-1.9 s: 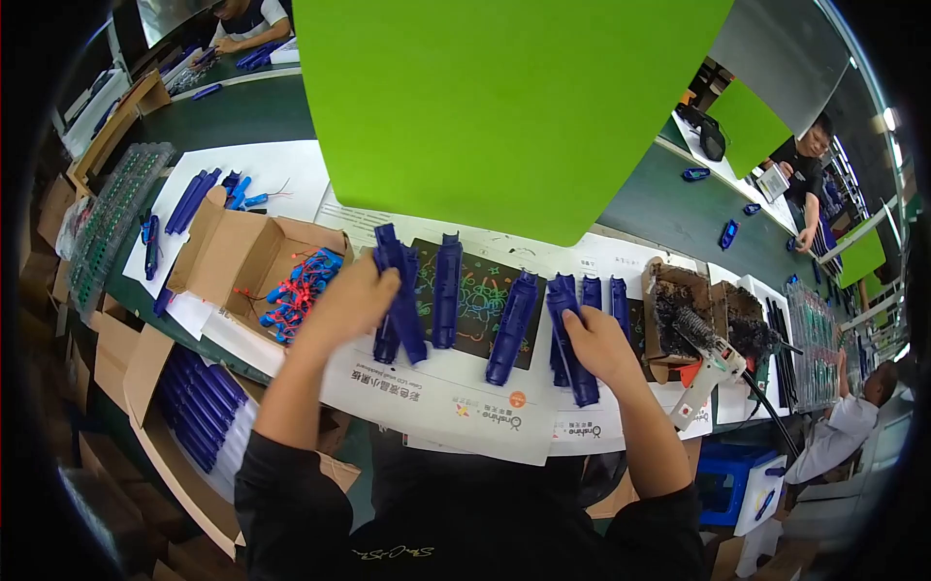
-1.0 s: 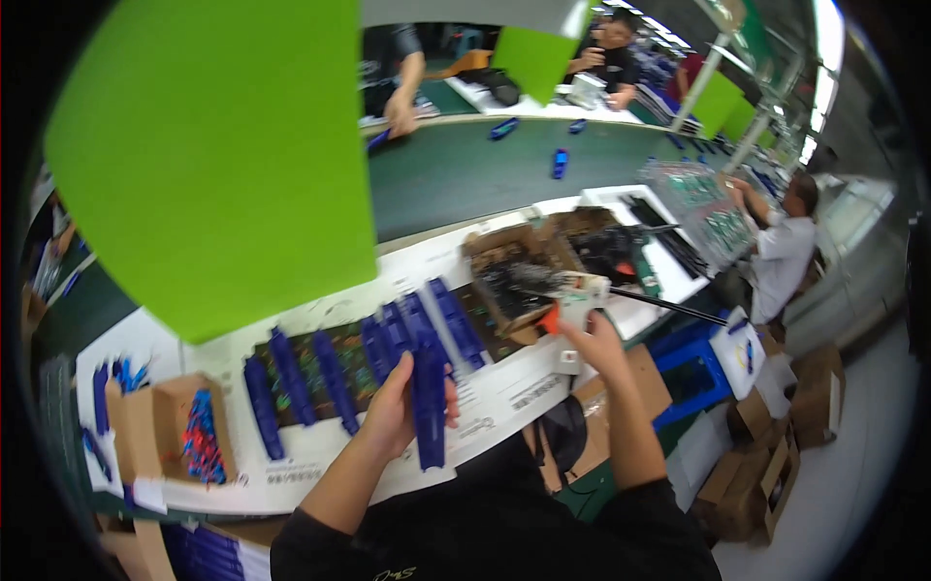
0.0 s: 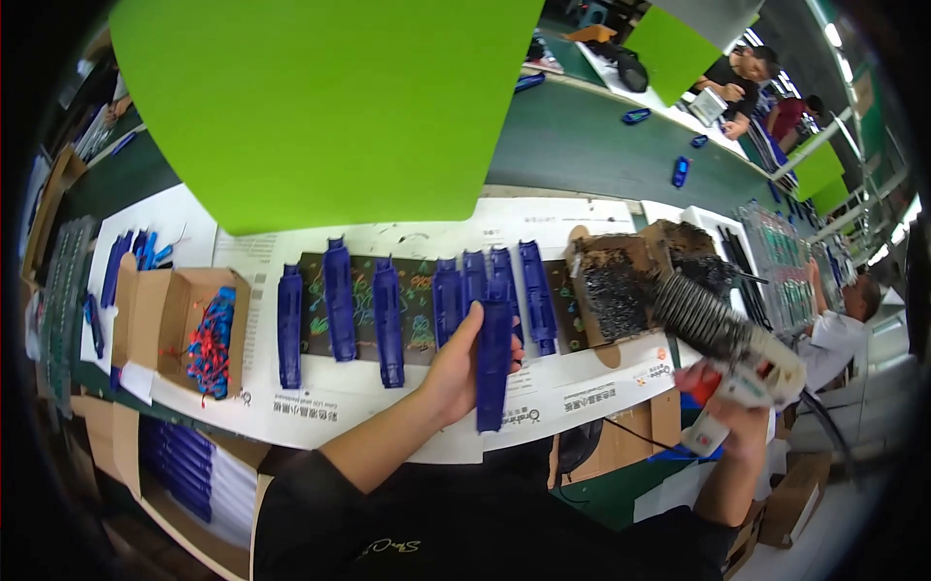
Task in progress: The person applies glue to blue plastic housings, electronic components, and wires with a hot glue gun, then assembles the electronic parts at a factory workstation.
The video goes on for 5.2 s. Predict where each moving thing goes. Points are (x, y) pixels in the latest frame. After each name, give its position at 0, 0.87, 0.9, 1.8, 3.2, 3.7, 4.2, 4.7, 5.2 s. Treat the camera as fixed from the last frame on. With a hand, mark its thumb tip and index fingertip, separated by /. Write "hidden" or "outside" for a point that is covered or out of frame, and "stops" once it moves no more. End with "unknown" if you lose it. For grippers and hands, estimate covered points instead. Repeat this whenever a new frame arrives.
blue plastic housing: (493, 359) (491, 361) (491, 360) (494, 363) (522, 420) (466, 407) (468, 372) (466, 370) (452, 388)
white hot glue gun: (756, 363) (630, 406) (632, 406) (650, 378) (667, 315) stops
blue battery with red wires: hidden hidden hidden hidden hidden (290, 345) (402, 362) (393, 368) (447, 379)
left hand: (469, 302)/(513, 322) (471, 309)/(513, 323) (473, 309)/(514, 323) (478, 318)/(511, 332) (196, 304)/(192, 290) (261, 379)/(265, 369) (385, 380)/(385, 370) (394, 367)/(392, 331) (452, 383)/(446, 344)
right hand: (710, 402)/(709, 356) (617, 445)/(611, 428) (618, 443)/(612, 426) (630, 418)/(621, 388) (578, 350)/(524, 348) (478, 343)/(461, 337) (423, 402)/(436, 377) (433, 398)/(440, 376) (474, 325)/(427, 342)

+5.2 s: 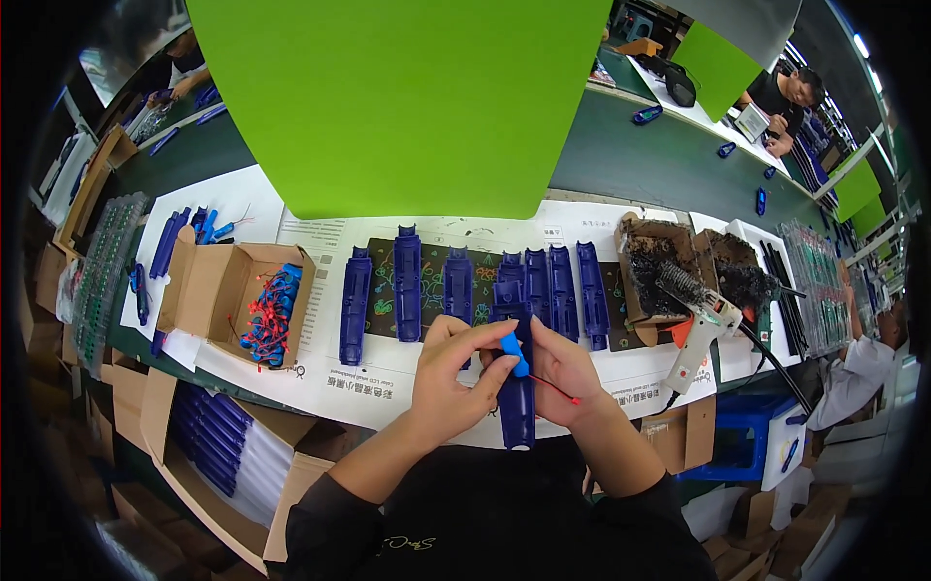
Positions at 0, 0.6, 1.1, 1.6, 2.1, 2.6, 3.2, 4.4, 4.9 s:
blue plastic housing: (515, 366) (528, 372) (529, 356) (620, 135) (639, 164) stops
blue plastic housing: (355, 305) (355, 305) (355, 305) (355, 305) (355, 305) (355, 305) (342, 277) (488, 336) (493, 339)
white hot glue gun: (713, 315) (713, 315) (713, 315) (713, 315) (713, 315) (713, 315) (726, 297) (636, 373) (636, 368)
blue battery with red wires: (514, 354) (527, 371) (530, 346) (621, 125) (639, 158) stops
left hand: (514, 363)/(514, 323) (522, 378)/(532, 346) (534, 366)/(501, 288) (406, 287)/(399, 254) (254, 309)/(246, 298) (213, 297)/(211, 291) (353, 292)/(336, 282) (458, 280)/(510, 286) (466, 286)/(517, 294)
right hand: (539, 311)/(492, 325) (552, 322)/(508, 347) (554, 321)/(508, 334) (643, 132)/(624, 138) (629, 143)/(623, 147) (734, 375)/(730, 385) (711, 334)/(718, 323) (632, 431)/(620, 401) (637, 428)/(624, 394)

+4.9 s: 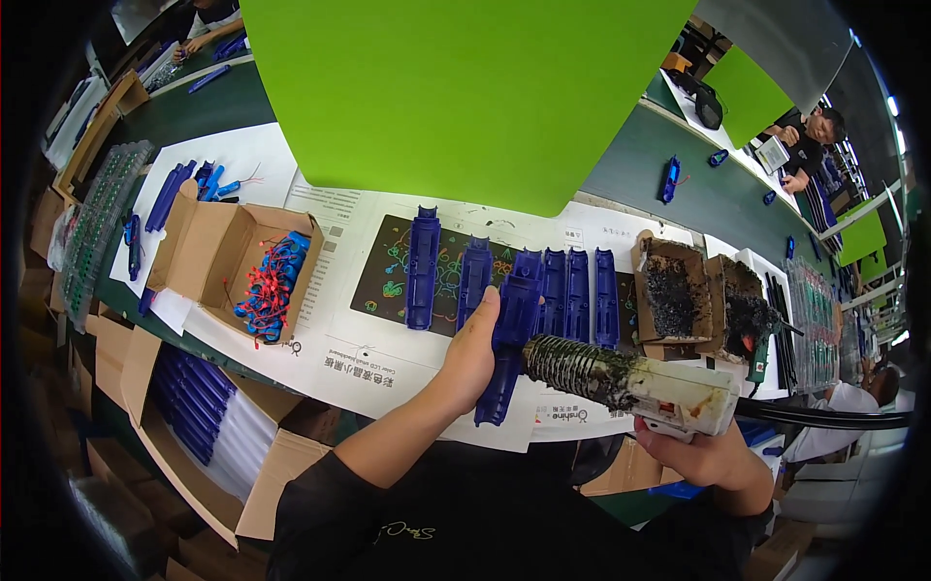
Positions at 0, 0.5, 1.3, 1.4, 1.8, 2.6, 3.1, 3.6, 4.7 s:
blue plastic housing: (509, 338) (514, 347) (470, 335) (338, 313) (418, 353) (591, 391) (562, 388) (527, 369) (520, 370)
white hot glue gun: (672, 392) (687, 369) (734, 354) (788, 340) (707, 324) (712, 331) stops
blue battery with red wires: hidden hidden hidden hidden hidden hidden (227, 255) (479, 348) (492, 362)
left hand: (489, 280)/(538, 295) (494, 288)/(538, 308) (428, 281)/(470, 297) (306, 268)/(370, 252) (385, 300)/(443, 306) (244, 289)/(248, 280) (233, 272)/(226, 259) (466, 356)/(462, 326) (475, 351)/(473, 320)
right hand: (644, 444)/(636, 410) (654, 425)/(650, 393) (703, 401)/(701, 354) (753, 370)/(743, 344) (699, 327)/(683, 329) (635, 336)/(593, 332) (590, 334)/(553, 336) (486, 383)/(503, 354) (557, 313)/(509, 325)

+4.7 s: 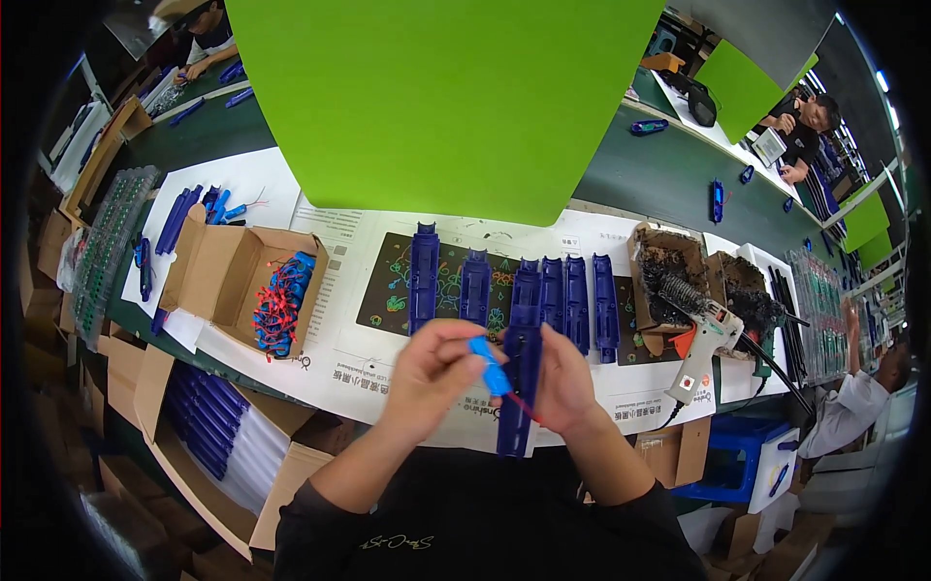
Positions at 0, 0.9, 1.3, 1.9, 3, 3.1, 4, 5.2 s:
blue plastic housing: (519, 375) (542, 399) (550, 407) (551, 402) (671, 190) stops
blue plastic housing: (423, 279) (423, 279) (423, 279) (423, 279) (423, 279) (423, 279) (432, 310) (486, 350)
white hot glue gun: (713, 327) (713, 327) (713, 327) (713, 327) (713, 327) (713, 327) (756, 311) (626, 390)
blue battery with red wires: (489, 366) (541, 399) (548, 411) (555, 399) (671, 183) stops
left hand: (474, 357)/(470, 328) (522, 399)/(520, 382) (525, 414)/(531, 400) (523, 396)/(483, 332) unknown
right hand: (554, 319)/(508, 332) (557, 337)/(504, 348) (559, 348)/(509, 361) (557, 348)/(504, 348) (727, 306)/(711, 303) (723, 387)/(716, 393) (754, 328)/(744, 322) (606, 433)/(602, 418)

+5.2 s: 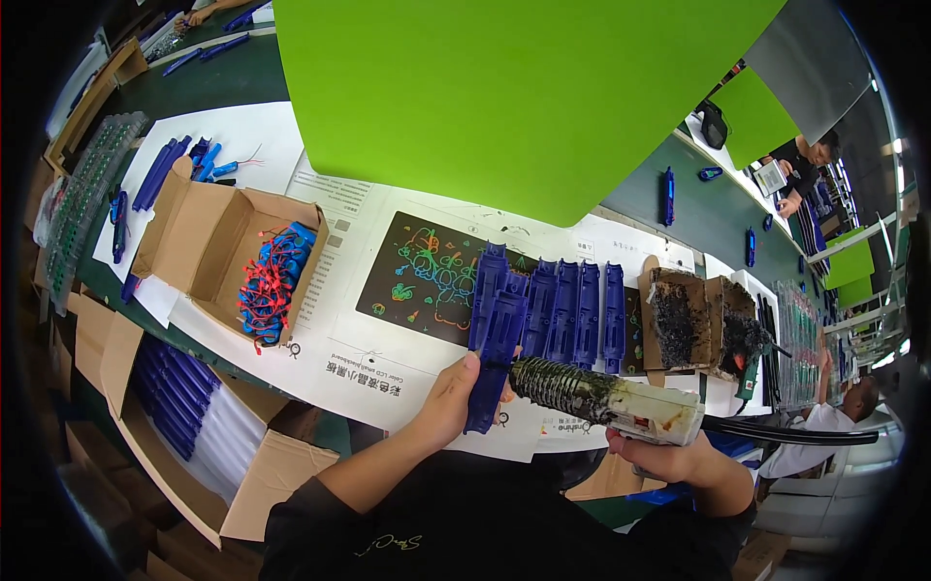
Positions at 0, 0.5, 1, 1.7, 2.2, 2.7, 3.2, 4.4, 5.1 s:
blue plastic housing: (498, 353) (499, 355) (502, 358) (374, 337) (467, 355) (568, 418) (619, 383) (533, 378) (493, 389)
white hot glue gun: (643, 408) (653, 379) (655, 366) (733, 373) (715, 353) stops
blue battery with red wires: hidden hidden hidden hidden hidden hidden hidden (484, 353) (496, 384)
left hand: (469, 346)/(511, 348) (475, 353)/(509, 356) (482, 357)/(513, 358) (336, 345)/(401, 324) (434, 348)/(495, 353) (530, 405)/(558, 426) (273, 247)/(279, 228) (485, 356)/(479, 311) (488, 382)/(482, 354)
right hand: (615, 446)/(613, 432) (625, 419)/(621, 402) (625, 403)/(621, 382) (729, 378)/(715, 364) (712, 364)/(697, 362) (638, 378)/(592, 341) (665, 353)/(637, 324) (493, 386)/(523, 365) (528, 343)/(480, 348)

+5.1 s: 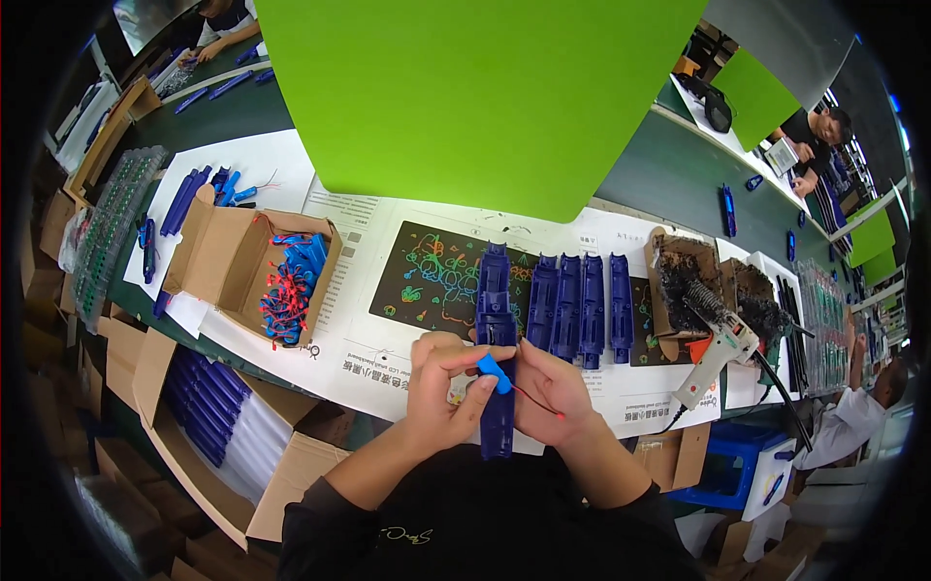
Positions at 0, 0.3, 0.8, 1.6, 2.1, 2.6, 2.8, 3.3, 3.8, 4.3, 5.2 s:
blue plastic housing: (498, 381) (509, 380) (516, 382) (630, 208) (609, 230) (626, 217) (616, 182) (619, 156) hidden hidden (658, 175)
blue plastic housing: (493, 276) (493, 276) (493, 276) (493, 276) (493, 276) (493, 276) (493, 276) (493, 276) (493, 276) (493, 276) (476, 304)
blue battery with red wires: (495, 373) (501, 383) (513, 381) (583, 268) (606, 225) (608, 189) (609, 176) (611, 154) hidden hidden (662, 166)
large green board: (468, 90) (468, 90) (468, 90) (468, 90) (468, 90) (492, 38) outside outside (460, 21) (471, 43) (463, 71)
left hand: (488, 372)/(479, 344) (500, 380)/(501, 353) (509, 383)/(518, 354) (466, 309)/(456, 285) (471, 318)/(467, 300) (562, 110)/(563, 5) (503, 31)/outside (457, 9)/outside (288, 35)/(261, 37) (303, 30)/(273, 27) (477, 308)/(456, 302)
right hand: (527, 334)/(481, 341) (533, 344)/(493, 349) (543, 354)/(503, 342) (644, 169)/(629, 165) (617, 192)/(623, 178) (603, 193)/(611, 176) (605, 182)/(623, 171) (620, 174)/(631, 164) (638, 83)/(607, 73) (629, 83)/(610, 78) (704, 356)/(704, 357)

